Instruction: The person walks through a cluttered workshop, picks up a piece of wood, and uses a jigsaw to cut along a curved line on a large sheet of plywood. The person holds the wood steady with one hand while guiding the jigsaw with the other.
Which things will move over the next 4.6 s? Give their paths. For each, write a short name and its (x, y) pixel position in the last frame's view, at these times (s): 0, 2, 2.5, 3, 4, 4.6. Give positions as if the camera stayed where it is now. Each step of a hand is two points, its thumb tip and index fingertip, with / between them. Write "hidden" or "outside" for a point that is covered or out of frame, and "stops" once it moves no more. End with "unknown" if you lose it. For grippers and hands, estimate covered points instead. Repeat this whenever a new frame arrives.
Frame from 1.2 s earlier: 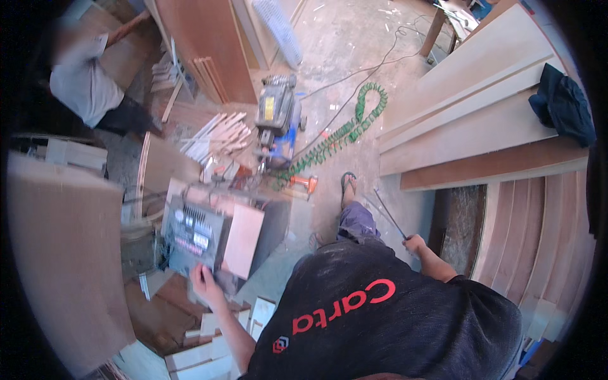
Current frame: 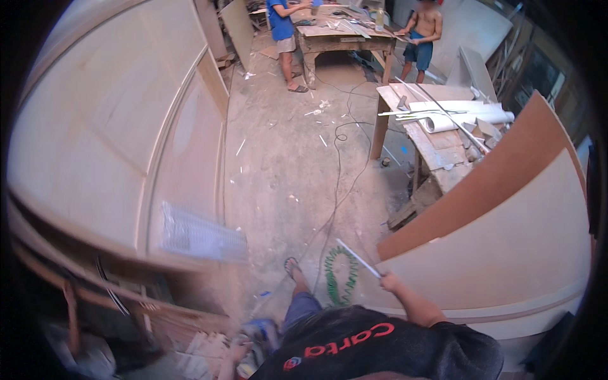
thin white trim strip: (359, 258) (356, 50) (348, 46) (353, 44) hidden hidden
left hand: (251, 344)/(251, 342) (270, 100)/(271, 102) (272, 95)/(269, 100) (285, 88)/(282, 92) (324, 150)/(325, 152) (353, 229)/(356, 226)
right hand: (379, 282)/(379, 283) (356, 54)/(358, 55) (351, 40)/(352, 40) (321, 122)/(322, 126) (254, 185)/(253, 191) (242, 209)/(241, 208)

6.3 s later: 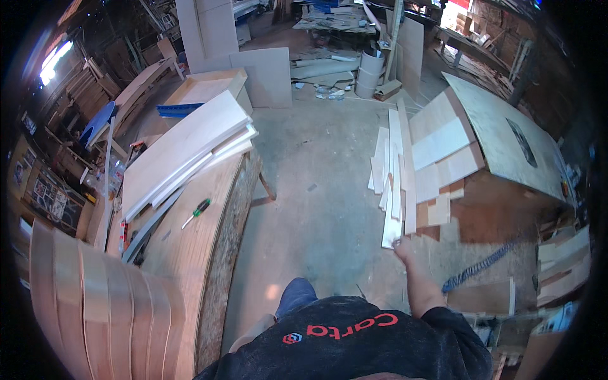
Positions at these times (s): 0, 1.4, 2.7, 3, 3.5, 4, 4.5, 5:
brown scrap laminate sheet: hidden (346, 71) (346, 71) (346, 71) (346, 71) (346, 71) (348, 71) (342, 52)
long pale curved laminate sheet: (323, 69) (323, 69) (323, 69) (323, 69) (323, 69) (323, 69) (345, 71) (338, 47)
left hand: (290, 311)/(289, 315) (333, 116)/(331, 119) (331, 74)/(327, 82) (332, 74)/(327, 82) (333, 76)/(325, 82) (329, 76)/(319, 77) stops
right hand: (410, 240)/(411, 239) (423, 120)/(421, 119) (387, 91)/(388, 94) (384, 78)/(384, 80) (365, 72)/(367, 76) (364, 85)/(366, 93) (356, 76)/(357, 80) (343, 53)/(344, 54)

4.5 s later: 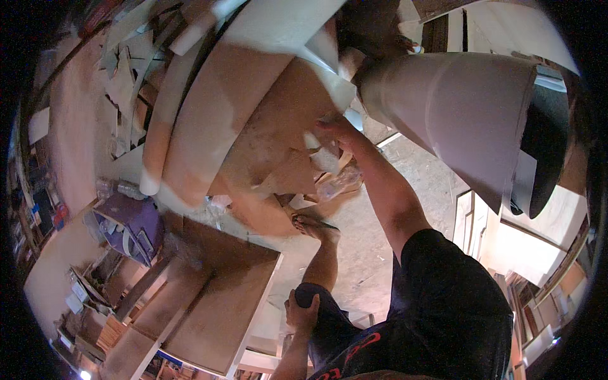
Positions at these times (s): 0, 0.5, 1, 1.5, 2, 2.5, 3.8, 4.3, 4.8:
brown scrap laminate sheet: (280, 133) (194, 108) (172, 80) (151, 90) (137, 97) (128, 97) (243, 123) (253, 123) (253, 123)
long pale curved laminate sheet: (237, 81) (142, 54) (133, 102) (121, 122) (94, 84) hidden (186, 122) stops
left hand: (319, 296)/(292, 290) (317, 293)/(291, 286) (321, 291)/(295, 285) (322, 293)/(297, 288) (319, 294)/(299, 287) (313, 300)/(294, 292) (328, 289)/(302, 283) (361, 293)/(342, 290) (368, 300)/(351, 292)
right hand: (316, 123)/(316, 112) (210, 123)/(212, 108) (178, 126)/(185, 121) (138, 139)/(137, 126) (120, 163)/(121, 145) (138, 171)/(140, 144) (294, 158)/(297, 128) (437, 262)/(435, 243) (432, 262)/(429, 254)

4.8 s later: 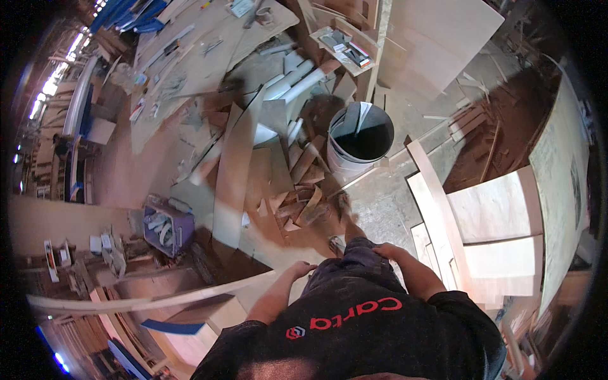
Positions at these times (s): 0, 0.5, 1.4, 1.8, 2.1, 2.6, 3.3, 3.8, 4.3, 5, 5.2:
left hand: (317, 266)/(309, 269) (318, 266)/(310, 271) (413, 200)/(403, 195) (411, 160)/(407, 162) (403, 163)/(397, 164) (442, 150)/(433, 151) (452, 75)/(442, 81) (430, 14)/(425, 17) (402, 20)/(401, 25) outside outside
right hand: (369, 250)/(371, 251) (403, 253)/(406, 257) (460, 213)/(458, 213) (462, 156)/(464, 150) (453, 144)/(454, 139) (471, 154)/(472, 159) (501, 112)/(501, 114) (482, 65)/(483, 69) outside outside outside

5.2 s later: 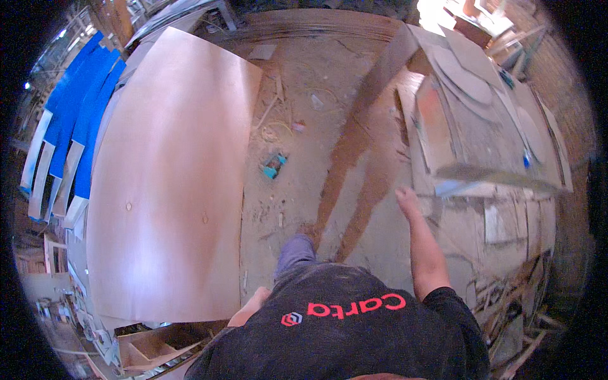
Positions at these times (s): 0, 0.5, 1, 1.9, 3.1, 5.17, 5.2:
left hand: (272, 297)/(270, 299) (295, 133)/(291, 136) (316, 93)/(313, 96) (332, 9)/(331, 8) (441, 23)/(440, 25) (509, 69)/(507, 69) (511, 72)/(509, 72)
right hand: (396, 191)/(398, 186) (407, 221)/(408, 225) (404, 81)/(407, 83) (373, 63)/(371, 67) (442, 48)/(445, 54) (514, 72)/(512, 74) (512, 70)/(510, 72)

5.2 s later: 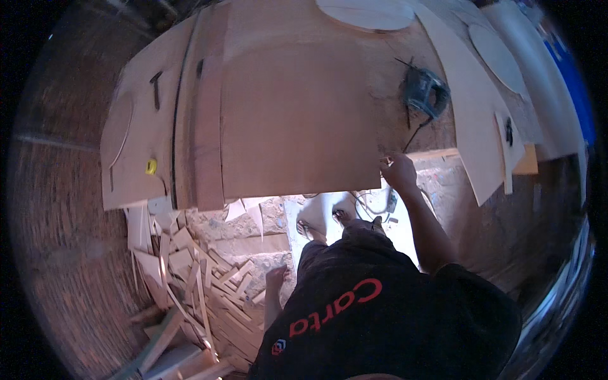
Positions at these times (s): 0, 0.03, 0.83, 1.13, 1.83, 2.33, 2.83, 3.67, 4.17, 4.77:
large plywood sheet: (296, 119) (296, 119) (315, 104) (322, 120) (316, 134) (318, 130) (338, 130) (343, 123) (334, 102) (334, 102)
teal corded jigsaw: (424, 92) (424, 92) (431, 91) (430, 89) (461, 78) (450, 145) (465, 122) (465, 119) (388, 98) (387, 105)
left hand: (294, 265)/(295, 266) (291, 253)/(293, 256) (279, 187)/(284, 184) (306, 197)/(311, 195) (276, 183)/(265, 193) (304, 195)/(296, 205) (292, 185)/(298, 184) (343, 187)/(349, 188) (275, 242)/(280, 246) (205, 224)/(213, 225)
right hand: (388, 163)/(392, 158) (395, 164)/(401, 158) (446, 92)/(445, 92) (451, 78)/(443, 83) (470, 49)/(474, 45) (478, 111)/(473, 103) (485, 112)/(484, 107) (484, 98)/(480, 94) (420, 77)/(408, 80) (304, 187)/(307, 189)

